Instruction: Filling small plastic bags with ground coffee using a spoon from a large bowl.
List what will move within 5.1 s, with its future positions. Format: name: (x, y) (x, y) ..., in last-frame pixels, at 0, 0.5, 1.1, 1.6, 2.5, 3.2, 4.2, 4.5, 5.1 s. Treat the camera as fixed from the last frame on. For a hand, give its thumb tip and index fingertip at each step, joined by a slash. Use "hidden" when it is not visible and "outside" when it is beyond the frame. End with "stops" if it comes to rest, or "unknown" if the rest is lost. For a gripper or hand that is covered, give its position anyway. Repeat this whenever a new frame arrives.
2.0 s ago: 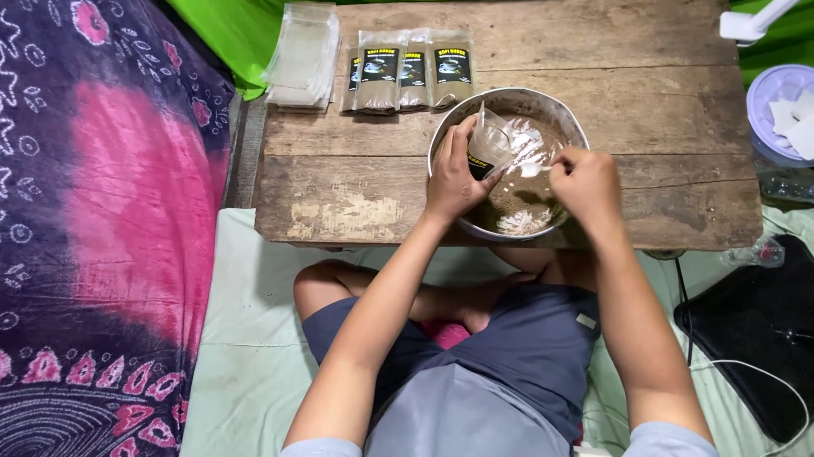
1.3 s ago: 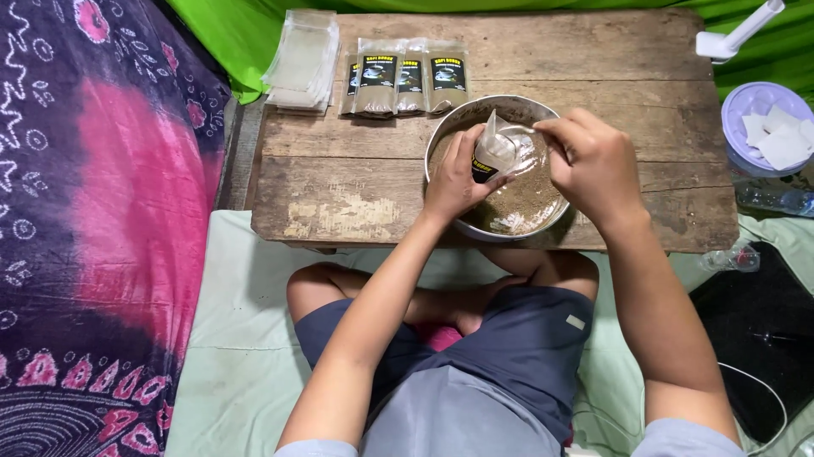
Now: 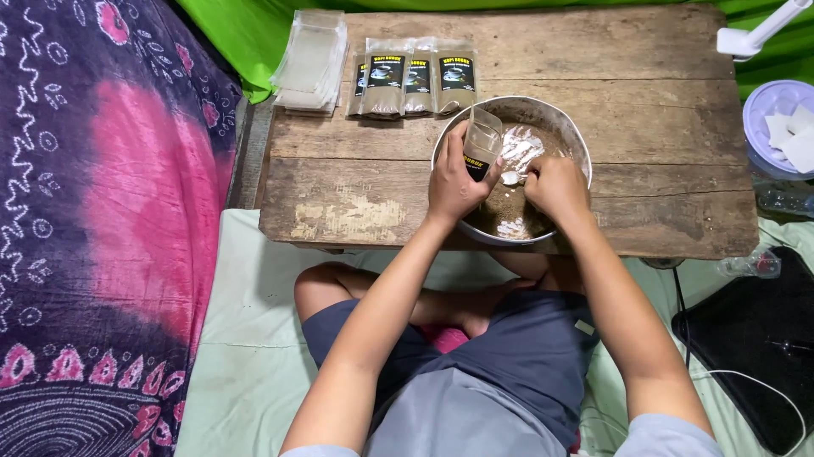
clear plastic coffee pouch with black label: (481, 145) (482, 145) (483, 147) (494, 154) (492, 152) (492, 154) (490, 155) (492, 154) (478, 157)
metal spoon: (515, 178) (516, 176) (517, 181) (569, 135) (569, 123) (524, 187) (533, 172) (566, 126) (554, 158)
left hand: (501, 162)/(472, 122) (501, 163)/(472, 121) (514, 169)/(477, 124) (510, 178)/(488, 131) (513, 178)/(485, 134) (513, 176)/(486, 134) (513, 177)/(486, 136) (515, 173)/(485, 132) (507, 170)/(480, 135)
right hand: (535, 176)/(532, 176) (535, 176)/(532, 175) (536, 179)/(530, 180) (603, 132)/(585, 129) (596, 130)/(582, 128) (540, 182)/(538, 182) (552, 169)/(544, 169) (604, 126)/(586, 121) (570, 163)/(560, 161)

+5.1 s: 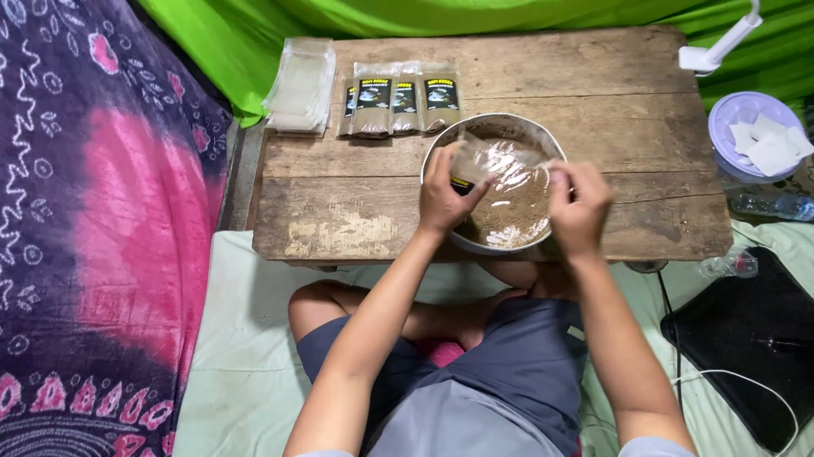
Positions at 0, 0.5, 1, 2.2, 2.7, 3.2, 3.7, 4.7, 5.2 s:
clear plastic coffee pouch with black label: (468, 166) (493, 221) (495, 247) (493, 235) (486, 246) (484, 239) (481, 232) (473, 246) (480, 247)
metal spoon: (539, 165) (505, 190) stops
left hand: (496, 177)/(469, 146) (518, 236)/(486, 194) (517, 250)/(489, 215) (507, 244)/(481, 216) (507, 242)/(476, 210) (505, 240)/(478, 209) (509, 236)/(470, 206) (511, 238)/(465, 205) (511, 244)/(471, 206)
right hand: (555, 170)/(545, 168) (520, 196)/(515, 194) stops

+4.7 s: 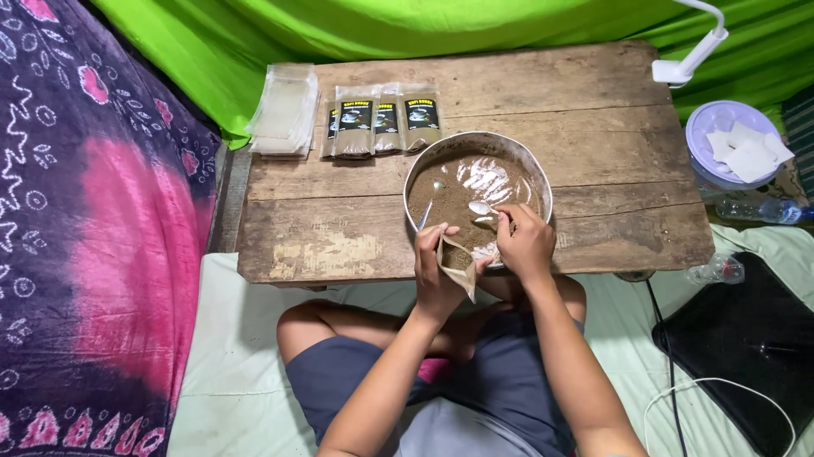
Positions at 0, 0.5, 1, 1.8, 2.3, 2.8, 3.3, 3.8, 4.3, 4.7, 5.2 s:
clear plastic coffee pouch with black label: (457, 264) (464, 264) (452, 213) (450, 177) (450, 178) (451, 175) (444, 175) (447, 177) (449, 181) (457, 181) (463, 183)
metal spoon: (486, 209) (485, 211) (486, 209) (485, 212) (479, 200) (481, 197) (488, 191) (483, 196) (491, 189) (528, 155) (483, 167)
left hand: (493, 254)/(446, 225) (494, 260)/(452, 225) (483, 211)/(445, 184) (479, 195)/(446, 168) (477, 193)/(444, 166) (477, 191)/(445, 164) (473, 187)/(442, 165) (475, 190)/(441, 167) (478, 198)/(441, 165) (484, 202)/(450, 166) (487, 206)/(454, 169)
right hand: (501, 215)/(497, 212) (501, 216)/(496, 213) (501, 216)/(497, 212) (500, 219)/(496, 215) (489, 203)/(485, 200) (489, 201)/(485, 200) (497, 191)/(492, 191) (495, 197)/(490, 195) (502, 186)/(498, 185) (549, 162)/(539, 158) (508, 170)/(498, 166)

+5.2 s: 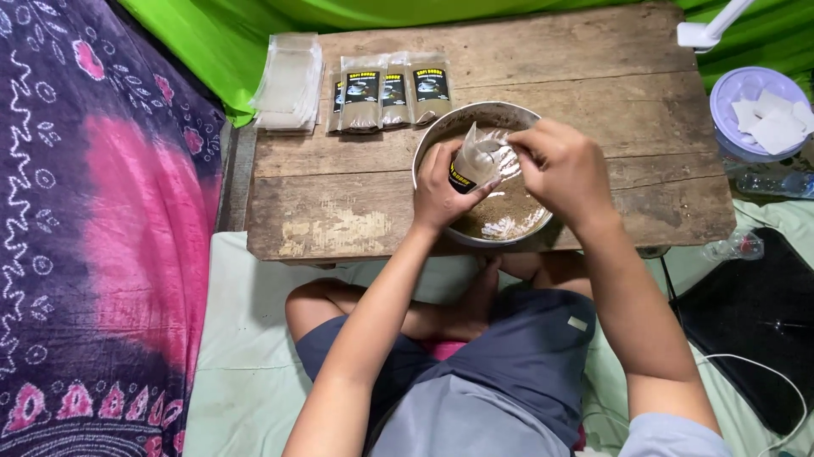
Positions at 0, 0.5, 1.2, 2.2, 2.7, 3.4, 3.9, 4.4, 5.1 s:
clear plastic coffee pouch with black label: (474, 161) (461, 156) (466, 159) (483, 165) (470, 165) (471, 161) (471, 165) (471, 163) (448, 144)
metal spoon: (497, 143) (512, 160) (503, 190) (541, 138) (509, 173) (506, 177) (522, 163) (535, 129) (500, 171)
left hand: (499, 185)/(465, 147) (490, 175)/(456, 142) (494, 178)/(461, 145) (495, 190)/(469, 150) (492, 182)/(466, 149) (492, 182)/(464, 147) (489, 185)/(464, 152) (489, 181)/(465, 147) (485, 153)/(452, 125)
right hand: (524, 147)/(514, 143) (532, 164)/(527, 161) (518, 187)/(515, 185) (566, 143)/(554, 138) (519, 176)/(515, 172) (515, 180)/(511, 176) (532, 163)/(526, 158) (559, 132)/(550, 128) (518, 177)/(514, 174)

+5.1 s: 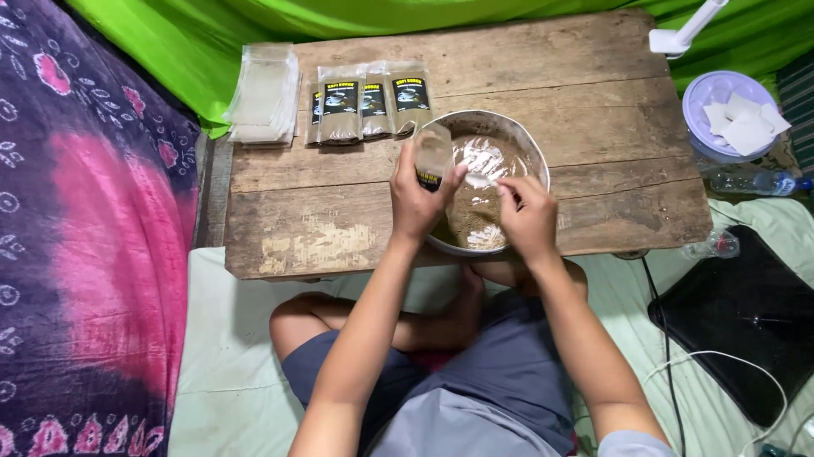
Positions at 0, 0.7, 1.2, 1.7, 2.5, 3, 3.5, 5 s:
clear plastic coffee pouch with black label: (432, 157) (460, 249) (459, 234) (470, 239) (465, 243) (463, 239) (463, 234) (453, 236)
metal spoon: (485, 182) (475, 197) stops
left hand: (469, 166)/(435, 138) (480, 244)/(456, 213) (476, 245)/(454, 217) (482, 251)/(454, 217) (475, 255)/(454, 220) (479, 249)/(450, 218) (474, 246)/(447, 218) (480, 241)/(438, 215)
right hand: (503, 187)/(498, 184) (488, 200)/(486, 196) (487, 202)/(485, 197) stops

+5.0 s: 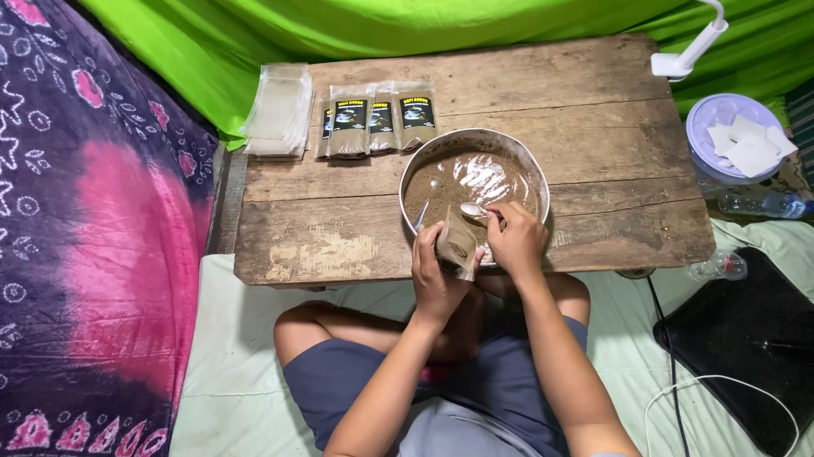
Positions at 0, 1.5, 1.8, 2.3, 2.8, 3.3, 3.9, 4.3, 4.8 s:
clear plastic coffee pouch with black label: (457, 245) (460, 247) (446, 214) (435, 176) (449, 176) (464, 185) (472, 184) (459, 179) (454, 179)
metal spoon: (478, 211) (481, 207) (479, 206) (486, 209) (482, 217) (502, 200) (492, 168) (522, 159) (484, 205)
left hand: (484, 250)/(442, 224) (486, 248)/(450, 218) (480, 222)/(448, 198) (464, 191)/(437, 174) (475, 194)/(448, 171) (486, 210)/(460, 170) (486, 212)/(461, 173) (480, 201)/(454, 169) (476, 197)/(449, 170)
right hand: (491, 216)/(487, 213) (492, 212)/(490, 208) (491, 211)/(489, 208) (500, 216)/(496, 214) (495, 219)/(490, 217) (520, 206)/(511, 204) (519, 175)/(505, 172) (541, 169)/(530, 166) (499, 206)/(491, 203)

